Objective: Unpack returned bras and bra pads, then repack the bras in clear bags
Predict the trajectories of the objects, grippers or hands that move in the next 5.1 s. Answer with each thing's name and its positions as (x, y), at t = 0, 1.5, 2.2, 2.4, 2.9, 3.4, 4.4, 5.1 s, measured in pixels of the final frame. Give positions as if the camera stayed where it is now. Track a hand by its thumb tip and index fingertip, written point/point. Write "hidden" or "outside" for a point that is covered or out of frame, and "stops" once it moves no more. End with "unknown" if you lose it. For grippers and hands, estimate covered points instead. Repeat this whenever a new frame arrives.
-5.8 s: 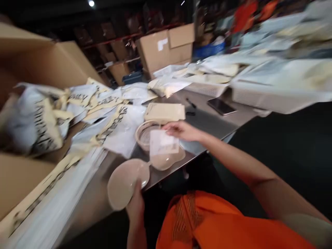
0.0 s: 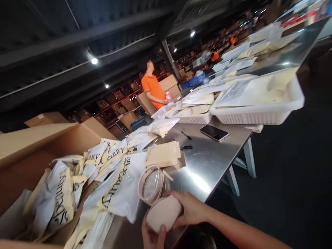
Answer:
beige adhesive bra: (163, 213) (176, 178) (151, 151) (158, 155) (162, 153) (154, 167) (157, 159) (154, 162)
clear oval zip case with beige trim: (152, 184) (154, 185) (144, 177) (149, 178) (150, 175) (152, 188) (144, 194) (143, 197)
right hand: (175, 230)/(162, 197) (182, 184)/(183, 165) (155, 151)/(155, 145) (160, 154)/(159, 150) (165, 152)/(163, 151) (160, 167)/(156, 161) (162, 161)/(158, 153) (161, 163)/(158, 155)

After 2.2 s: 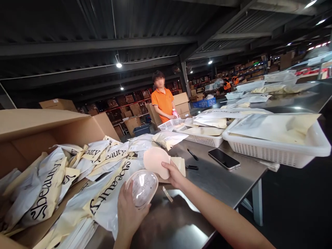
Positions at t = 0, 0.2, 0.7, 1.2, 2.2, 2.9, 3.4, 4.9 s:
beige adhesive bra: (157, 161) (162, 168) (166, 167) (157, 181) (161, 172) (158, 174) (158, 175) (154, 189)
clear oval zip case with beige trim: (143, 189) (148, 191) (149, 188) (151, 204) (139, 209) (137, 212) (135, 215) (142, 207)
left hand: (144, 200)/(131, 182) (146, 204)/(140, 183) (148, 202)/(132, 184) (139, 203)/(141, 192) (132, 208)/(134, 210) (134, 203)/(130, 202) (127, 203)/(131, 204) (134, 205)/(136, 194)
right hand: (163, 163)/(161, 157) (166, 168)/(164, 163) (170, 167)/(167, 165) (164, 182)/(159, 174) (167, 176)/(163, 166) (166, 178)/(162, 168) (165, 177)/(163, 168) (159, 199)/(156, 177)

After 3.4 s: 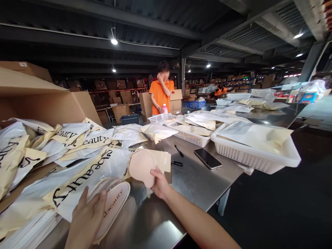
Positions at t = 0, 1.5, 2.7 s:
beige adhesive bra: (142, 167) (136, 181) (121, 191)
clear oval zip case with beige trim: (110, 206) (120, 199) (121, 188)
left hand: (103, 194)/(107, 194) (111, 197)/(115, 185) (118, 204)/(89, 182)
right hand: (151, 170)/(149, 160) (140, 192)/(140, 169) (138, 176)/(133, 182)

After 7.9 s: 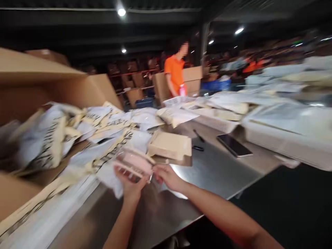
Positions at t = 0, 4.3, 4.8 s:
clear oval zip case with beige trim: (133, 165) (162, 196) (163, 193)
right hand: (148, 172)/(153, 181) (155, 197)/(143, 177) (159, 197)/(149, 174)

